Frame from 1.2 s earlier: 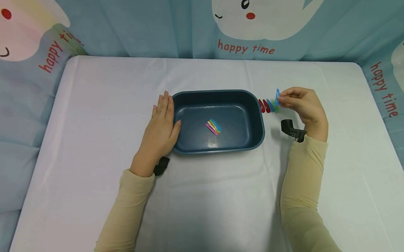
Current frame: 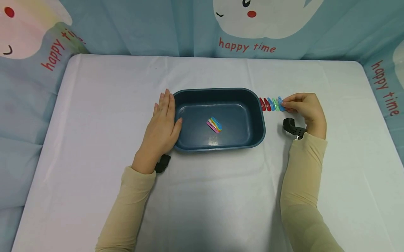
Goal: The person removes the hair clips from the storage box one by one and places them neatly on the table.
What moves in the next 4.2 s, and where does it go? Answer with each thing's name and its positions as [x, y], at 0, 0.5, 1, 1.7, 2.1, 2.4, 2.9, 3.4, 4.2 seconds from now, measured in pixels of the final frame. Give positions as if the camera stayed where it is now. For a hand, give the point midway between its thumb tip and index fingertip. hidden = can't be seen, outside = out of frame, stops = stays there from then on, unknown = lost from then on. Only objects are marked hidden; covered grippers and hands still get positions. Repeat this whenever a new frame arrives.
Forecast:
right hand: [280, 102] [278, 103] [279, 101] [283, 100] [281, 97] [279, 95] [275, 93] [268, 92] [253, 97]

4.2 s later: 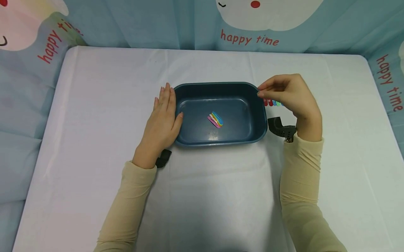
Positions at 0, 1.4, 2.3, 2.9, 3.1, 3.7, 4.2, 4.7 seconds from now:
blue hair clip: [218, 118] [218, 118] [218, 118] [218, 118] [218, 118] [217, 117] [216, 114] [214, 110]
right hand: [256, 92] [214, 109] [216, 116] [215, 116] [215, 116] [215, 117] [215, 115] [214, 112]

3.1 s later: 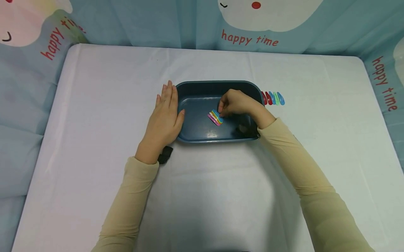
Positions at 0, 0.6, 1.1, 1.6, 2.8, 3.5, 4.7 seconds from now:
blue hair clip: [218, 115] [218, 115] [217, 112] [215, 108] [234, 100] [246, 99] [273, 91]
right hand: [216, 114] [216, 115] [216, 113] [215, 109] [235, 102] [247, 102] [273, 93]

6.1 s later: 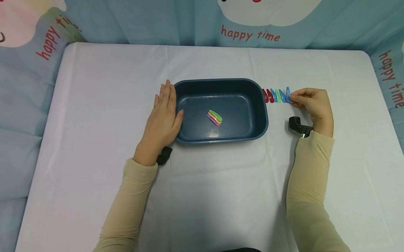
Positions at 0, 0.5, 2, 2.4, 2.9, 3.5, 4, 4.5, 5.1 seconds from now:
right hand: [288, 95] [287, 95] [291, 89] [289, 85] [278, 83] [243, 93] [219, 101] [214, 105] [212, 113]

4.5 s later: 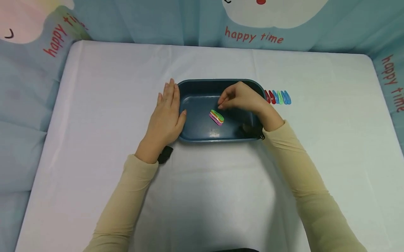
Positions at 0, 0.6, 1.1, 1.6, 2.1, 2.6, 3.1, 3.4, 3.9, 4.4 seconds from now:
green hair clip: [218, 115] [218, 115] [218, 114] [218, 114] [218, 114] [219, 112] [218, 107] [218, 104] [231, 98] [245, 98]
right hand: [216, 105] [215, 113] [216, 114] [215, 113] [216, 113] [217, 111] [215, 106] [216, 103] [230, 97] [244, 98]

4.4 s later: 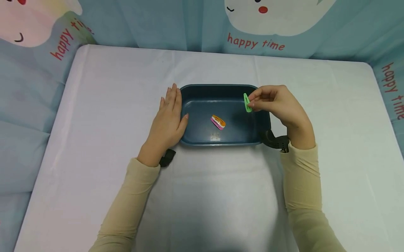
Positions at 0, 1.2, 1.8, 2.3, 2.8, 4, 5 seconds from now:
green hair clip: [247, 103] [274, 94] [283, 94] [286, 95] [290, 96] [295, 100] [292, 102]
right hand: [246, 102] [274, 93] [282, 93] [287, 93] [290, 94] [295, 100] [292, 101]

